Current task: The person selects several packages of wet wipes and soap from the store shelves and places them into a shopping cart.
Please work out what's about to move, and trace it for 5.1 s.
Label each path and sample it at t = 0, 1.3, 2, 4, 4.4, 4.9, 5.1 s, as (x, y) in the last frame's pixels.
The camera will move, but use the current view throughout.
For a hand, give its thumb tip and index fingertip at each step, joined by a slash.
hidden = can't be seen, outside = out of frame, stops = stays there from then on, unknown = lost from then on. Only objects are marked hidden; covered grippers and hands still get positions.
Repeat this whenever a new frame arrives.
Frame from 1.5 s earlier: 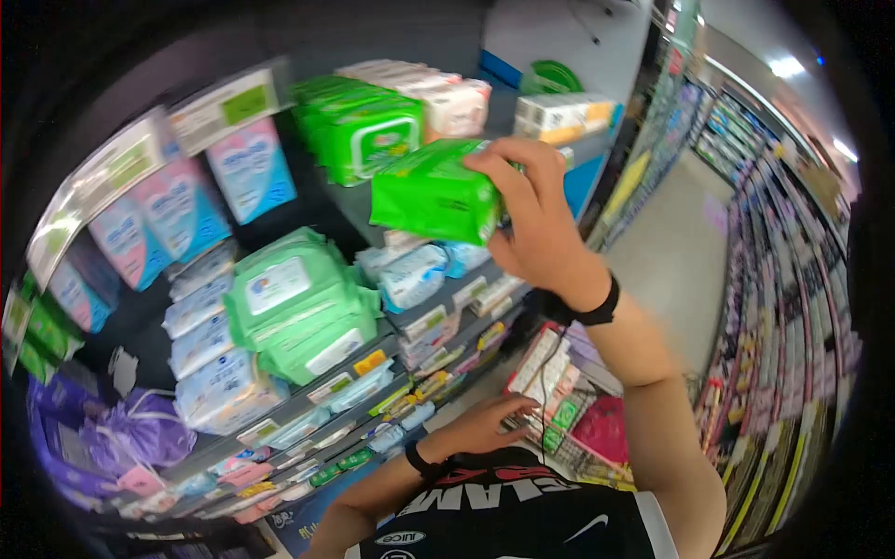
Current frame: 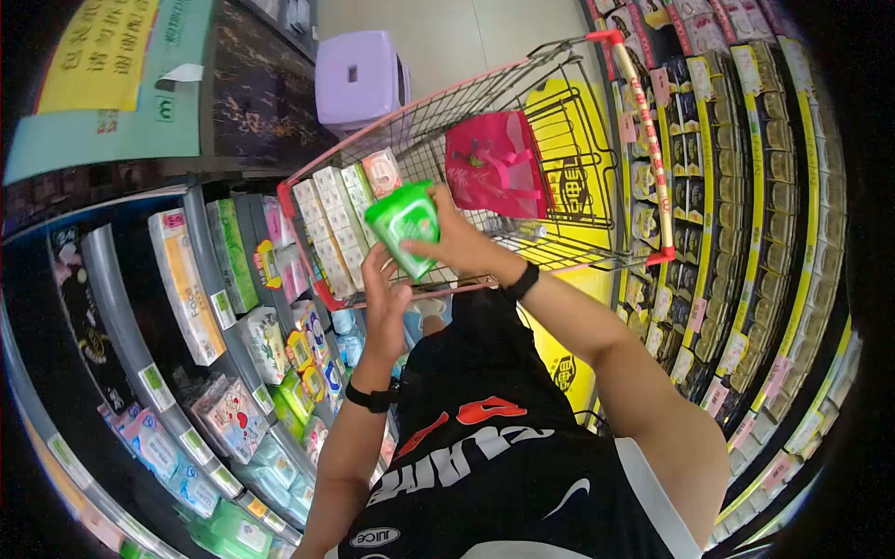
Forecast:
green wet wipes pack: (406, 226) (413, 167) stops
green wet wipes pack: (148, 558) (148, 558) (148, 558) (148, 558) outside outside outside
left hand: (410, 287)/(383, 241) (435, 261)/(425, 249) (406, 306)/(393, 289) (353, 517)/(336, 515) (354, 515)/(340, 512) stops
right hand: (410, 232)/(415, 207) (418, 169)/(430, 161) (436, 176)/(443, 186) unknown

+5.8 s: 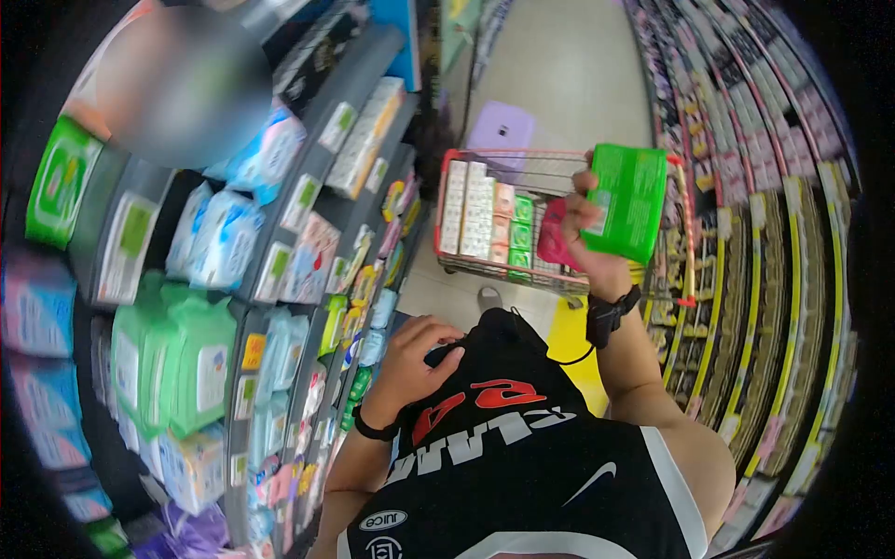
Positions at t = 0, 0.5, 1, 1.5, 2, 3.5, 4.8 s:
green wet wipes pack: (625, 201) (575, 231) (561, 210) (560, 203) (539, 220) (525, 203) (525, 203)
left hand: (459, 349)/(457, 336) (571, 285)/(559, 230) (542, 200)/(545, 207) (562, 206)/(545, 199) (540, 227)/(536, 226) (498, 294)/(492, 284) (389, 412)/(376, 391)
right hand: (626, 187)/(592, 157) (611, 213)/(589, 195) (591, 213)/(582, 185) (570, 206)/(561, 188) (540, 215)/(543, 218) (547, 170)/(543, 169) (118, 89)/(74, 56)

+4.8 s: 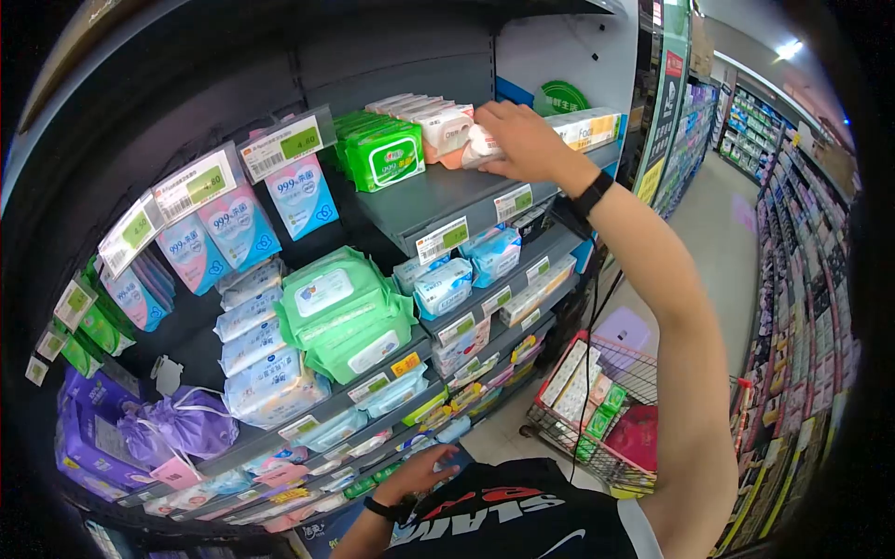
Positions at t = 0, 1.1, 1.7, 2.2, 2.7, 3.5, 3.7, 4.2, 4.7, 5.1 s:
peach and white wipes pack: (480, 147) (549, 374) (541, 371) (587, 375) (624, 393) (585, 418) (580, 417) (583, 413) stops
left hand: (457, 470)/(456, 452) (569, 406)/(527, 339) (551, 402)/(531, 359) (593, 395)/(575, 344) (619, 401)/(617, 374) (611, 420)/(610, 414) (609, 420)/(607, 414) (611, 427)/(609, 421) (614, 424)/(613, 416) (606, 418)/(608, 409)
right hand: (487, 163)/(478, 118) (567, 349)/(542, 350) (553, 373)/(554, 349) (609, 364)/(578, 363) (620, 394)/(623, 392) (584, 420)/(586, 421) (581, 413)/(581, 420) (582, 414)/(584, 423) (594, 431)/(592, 430) (630, 416)/(627, 419)

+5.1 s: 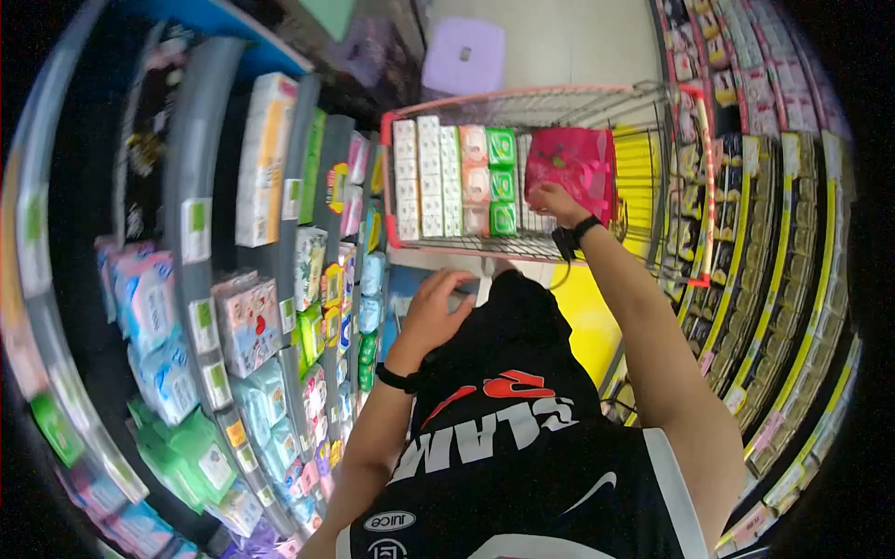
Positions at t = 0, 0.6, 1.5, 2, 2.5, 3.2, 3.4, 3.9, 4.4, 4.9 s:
green wet wipes pack: (56, 429) (56, 429) (62, 432) hidden hidden (365, 428) (375, 415) (374, 362) (407, 327) (508, 219)
left hand: (472, 298)/(469, 278) (370, 386)/(360, 368) (336, 430)/(324, 414) unknown
right hand: (530, 192)/(529, 195) (156, 188)/(113, 161) unknown

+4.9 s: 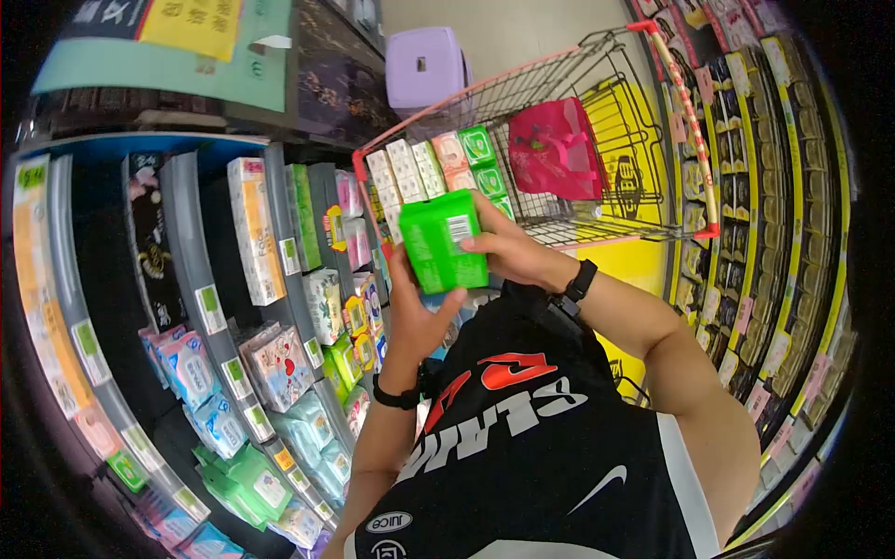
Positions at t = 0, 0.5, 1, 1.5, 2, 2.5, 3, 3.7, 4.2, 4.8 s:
green wet wipes pack: (445, 242) (485, 214) (492, 177) (475, 182) (487, 192) (496, 184) (487, 180) stops
left hand: (461, 287)/(406, 239) (452, 213)/(466, 202) (481, 193)/(464, 182) (477, 191)/(459, 183) (484, 192)/(475, 189) (473, 240)/(468, 235) (479, 248)/(473, 243) (475, 255)/(471, 249) (436, 328)/(428, 315) (372, 419)/(367, 409)
right hand: (461, 235)/(442, 196) (494, 217)/(467, 193) (490, 183)/(492, 161) (481, 186)/(477, 174) (491, 187)/(492, 190) (498, 179)/(505, 177) (492, 181)/(499, 173) (499, 179)/(494, 184) (436, 188)/(431, 190) (158, 463)/(147, 460)

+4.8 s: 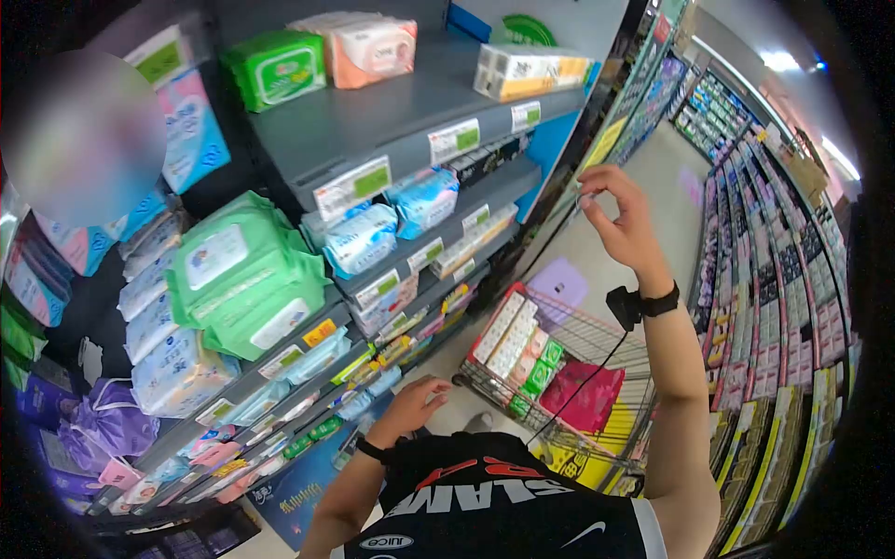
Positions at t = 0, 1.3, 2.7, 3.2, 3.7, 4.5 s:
peach and white wipes pack: (373, 52) (377, 62) (549, 356) (569, 353) (561, 355) (539, 377)
left hand: (447, 398)/(447, 389) (382, 426)/(376, 424) (550, 382)/(556, 335) (566, 379)/(583, 324) (572, 363)/(561, 333) (524, 375)/(519, 367)
right hand: (585, 202)/(588, 192) (412, 82)/(400, 36) (561, 348)/(534, 342) (578, 347)/(556, 338) (573, 360)/(569, 343) (539, 384)/(544, 375)

